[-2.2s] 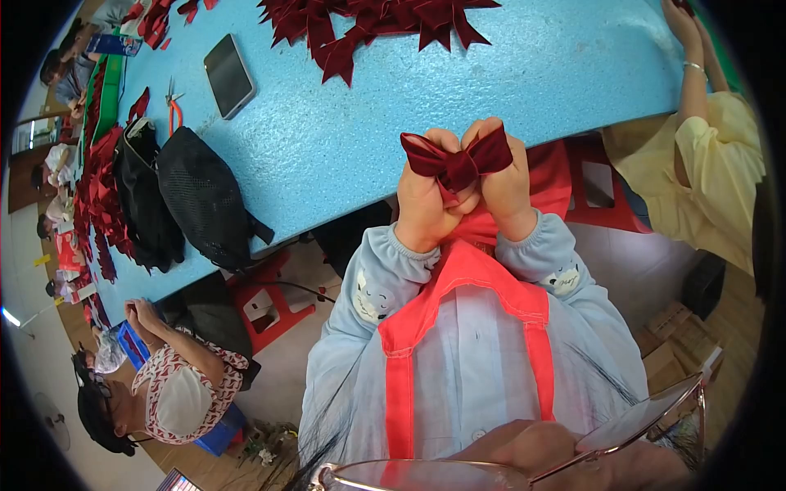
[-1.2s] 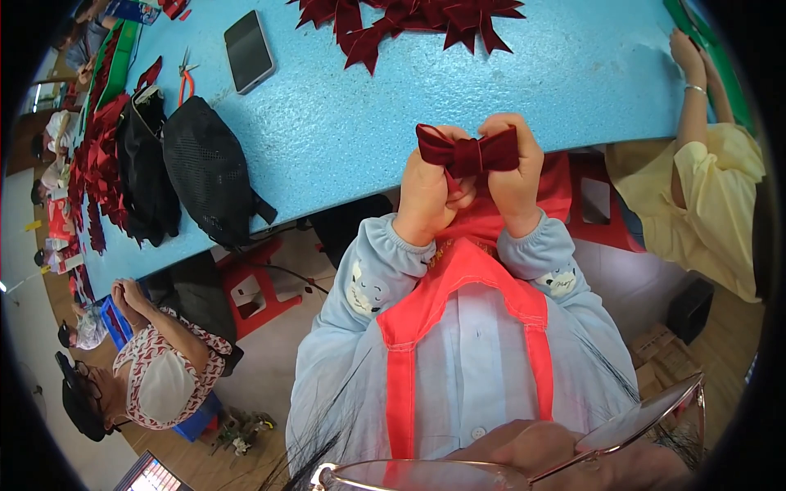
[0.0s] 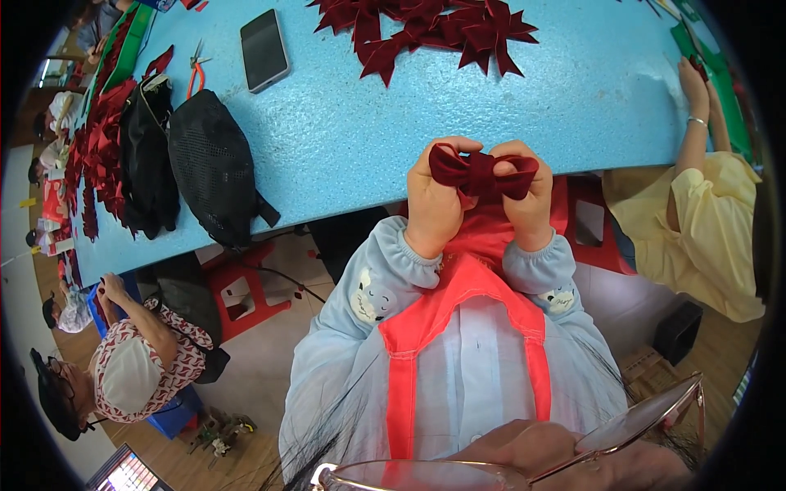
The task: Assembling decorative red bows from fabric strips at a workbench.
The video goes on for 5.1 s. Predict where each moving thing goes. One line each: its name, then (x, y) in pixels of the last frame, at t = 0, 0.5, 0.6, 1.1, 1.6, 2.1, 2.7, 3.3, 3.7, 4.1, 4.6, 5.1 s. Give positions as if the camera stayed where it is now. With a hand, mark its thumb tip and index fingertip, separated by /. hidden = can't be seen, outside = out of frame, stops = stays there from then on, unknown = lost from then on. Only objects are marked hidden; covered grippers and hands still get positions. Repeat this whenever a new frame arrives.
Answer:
dark red velvet ribbon bow: (480, 174) (491, 177) (489, 178) (486, 188) (479, 196) (475, 187) (476, 188) (496, 157) (489, 158) (484, 164) (505, 177) (491, 182)
left hand: (457, 151)/(472, 147) (459, 156)/(476, 145) (464, 158)/(478, 146) (456, 170)/(478, 162) (453, 164)/(480, 177) (448, 154)/(482, 173) (462, 158)/(462, 154) (476, 174)/(474, 160) (470, 167)/(475, 163) (466, 178)/(461, 176) (483, 177)/(486, 170) (474, 174)/(480, 156)
right hand: (499, 163)/(493, 168) (523, 162)/(515, 162) (517, 162)/(509, 162) (496, 172)/(492, 170) (505, 167)/(497, 172) (508, 172)/(497, 181) (489, 177)/(495, 175) (522, 155)/(519, 148) (509, 156)/(509, 140) (501, 165)/(505, 139) (516, 176)/(526, 155) (510, 177)/(507, 160)

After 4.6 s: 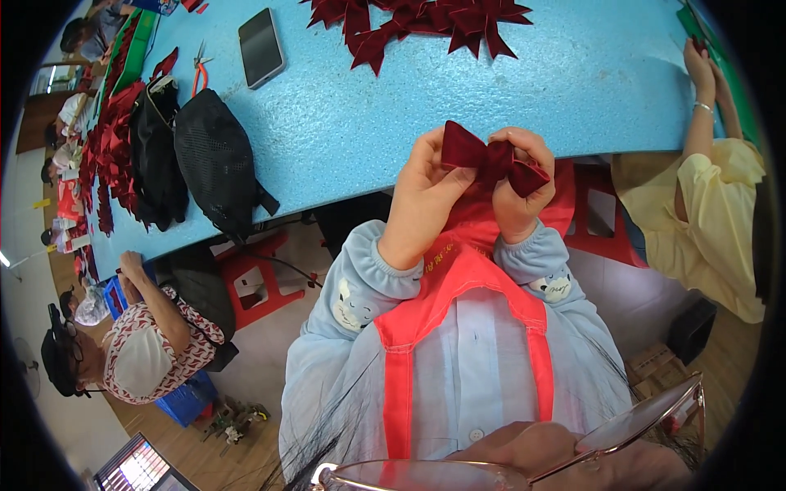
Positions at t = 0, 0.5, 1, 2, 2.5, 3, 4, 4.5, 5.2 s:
dark red velvet ribbon bow: (495, 161) (479, 166) (461, 164) (444, 165) (452, 166) (464, 163) (478, 172) (484, 176) (485, 169)
left hand: (472, 162)/(475, 154) (458, 158)/(466, 139) (439, 141)/(439, 141) (414, 130)/(444, 147) (418, 130)/(446, 156) (436, 128)/(457, 153) (448, 139)/(457, 157) (454, 133)/(486, 160) (458, 143)/(478, 155)
right hand: (509, 160)/(515, 137) (502, 161)/(493, 142) (495, 154)/(495, 132) (482, 152)/(468, 157) (485, 141)/(473, 155) (498, 139)/(485, 149) (519, 137)/(509, 160) (525, 137)/(514, 167) (504, 147)/(492, 155)

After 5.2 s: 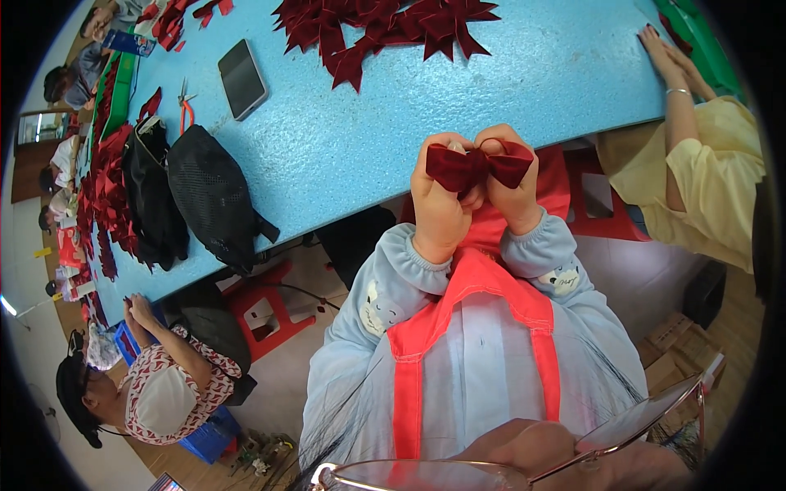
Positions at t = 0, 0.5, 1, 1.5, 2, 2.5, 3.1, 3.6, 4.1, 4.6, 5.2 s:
dark red velvet ribbon bow: (475, 167) (471, 169) (467, 168) (456, 167) (457, 162) (451, 147) (441, 155) (436, 161) (457, 130) (452, 138) (461, 132)
left hand: (445, 145)/(467, 154) (446, 147)/(457, 156) (441, 150)/(446, 156) (429, 147)/(432, 160) (426, 136)/(445, 156) (425, 130)/(442, 149) (430, 141)/(437, 152) (405, 129)/(431, 146) (411, 141)/(429, 148) (437, 151)/(439, 152) (445, 152)/(449, 150)
right hand: (490, 143)/(480, 152) (489, 161)/(481, 156) (488, 159)/(480, 155) (486, 161)/(474, 162) (476, 151)/(468, 150) (475, 132)/(466, 149) (459, 148)/(456, 158) (453, 153)/(453, 159) (481, 122)/(474, 140) (472, 126)/(456, 126) (479, 122)/(460, 124)

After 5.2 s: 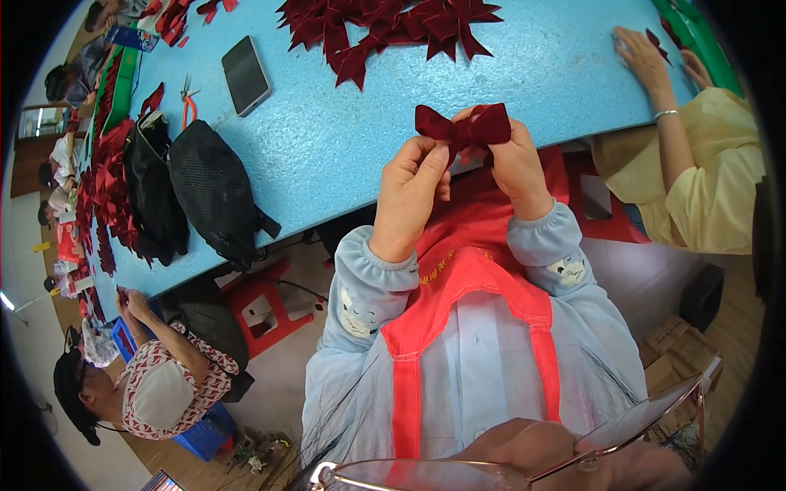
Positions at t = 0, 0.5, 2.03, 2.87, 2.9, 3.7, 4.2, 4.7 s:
dark red velvet ribbon bow: (462, 133) (452, 149) (453, 166) (460, 163) (458, 162) (449, 171) stops
left hand: (446, 152)/(450, 149) (435, 147)/(443, 141) (432, 147)/(445, 151) (444, 148)/(453, 154) (444, 147)/(450, 150) (399, 136)/(453, 159) (403, 138)/(452, 167) (407, 133)/(445, 165)
right hand: (480, 123)/(461, 124) (471, 142)/(464, 134) (472, 155)/(464, 155) (476, 156)/(471, 143) (473, 156)/(468, 143) (470, 166)/(471, 157) (473, 158)/(467, 164) (477, 149)/(468, 162)

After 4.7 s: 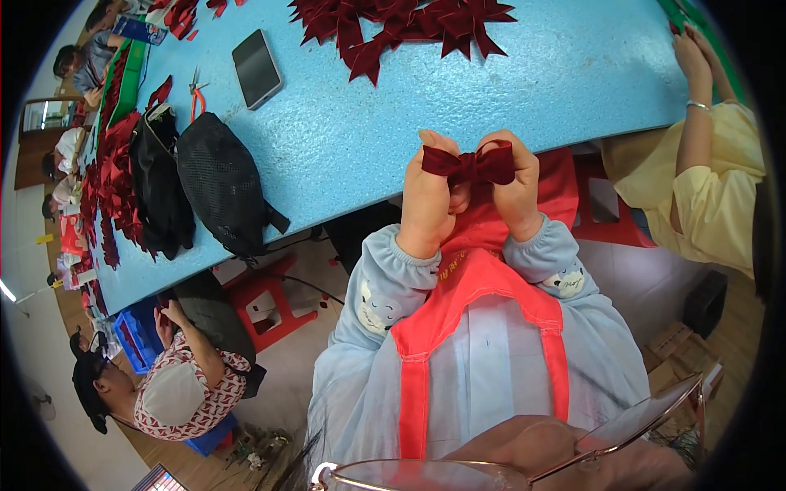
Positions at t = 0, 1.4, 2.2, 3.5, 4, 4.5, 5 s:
dark red velvet ribbon bow: (468, 167) (448, 141) (455, 155) (456, 177) (476, 151) (459, 163) (470, 124)
left hand: (423, 128)/(460, 162) (418, 115)/(443, 141) (425, 128)/(440, 139) (413, 151)/(442, 169) (446, 149)/(458, 155) (436, 167)/(434, 149) (447, 163)/(448, 149)
right hand: (492, 146)/(483, 159) (493, 144)/(476, 107) (473, 140)/(463, 143) (479, 162)/(474, 163) (489, 149)/(486, 137) (515, 154)/(513, 132) (490, 165)/(491, 147)

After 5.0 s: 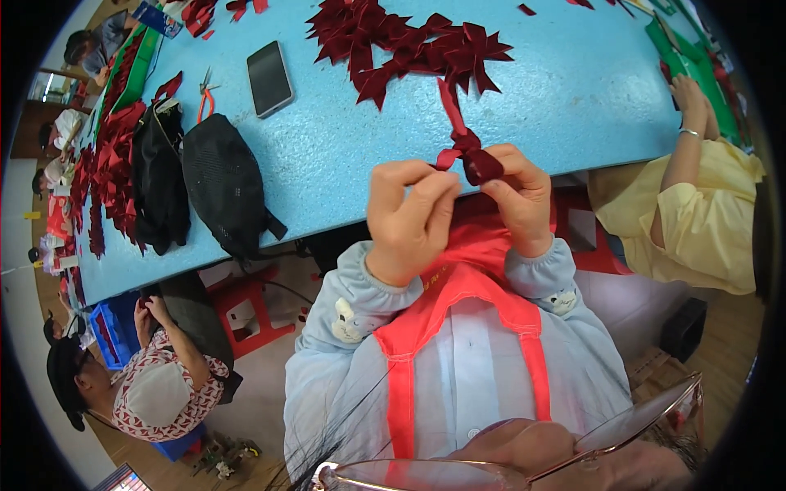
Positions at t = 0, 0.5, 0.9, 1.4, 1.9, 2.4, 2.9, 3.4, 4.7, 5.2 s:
dark red velvet ribbon bow: (469, 150) (465, 149) (459, 152) (460, 149) (457, 149) (459, 150) (457, 151) (457, 151) (450, 170) (445, 182)
left hand: (446, 182)/(449, 170) (441, 165)/(443, 159) (442, 170)/(443, 163) (455, 175)/(454, 161) (462, 173)/(459, 169) (461, 174)/(460, 166) (455, 169)/(449, 165) (457, 176)/(454, 163) (434, 170)/(433, 158) (425, 179)/(425, 170)
right hand: (483, 187)/(485, 171) (481, 172)/(481, 164) (473, 174)/(472, 162) (478, 173)/(476, 162) (476, 165)/(473, 159) (480, 163)/(479, 156) (474, 168)/(471, 159) (475, 169)/(474, 161) (464, 167)/(460, 155) (460, 170)/(456, 164)

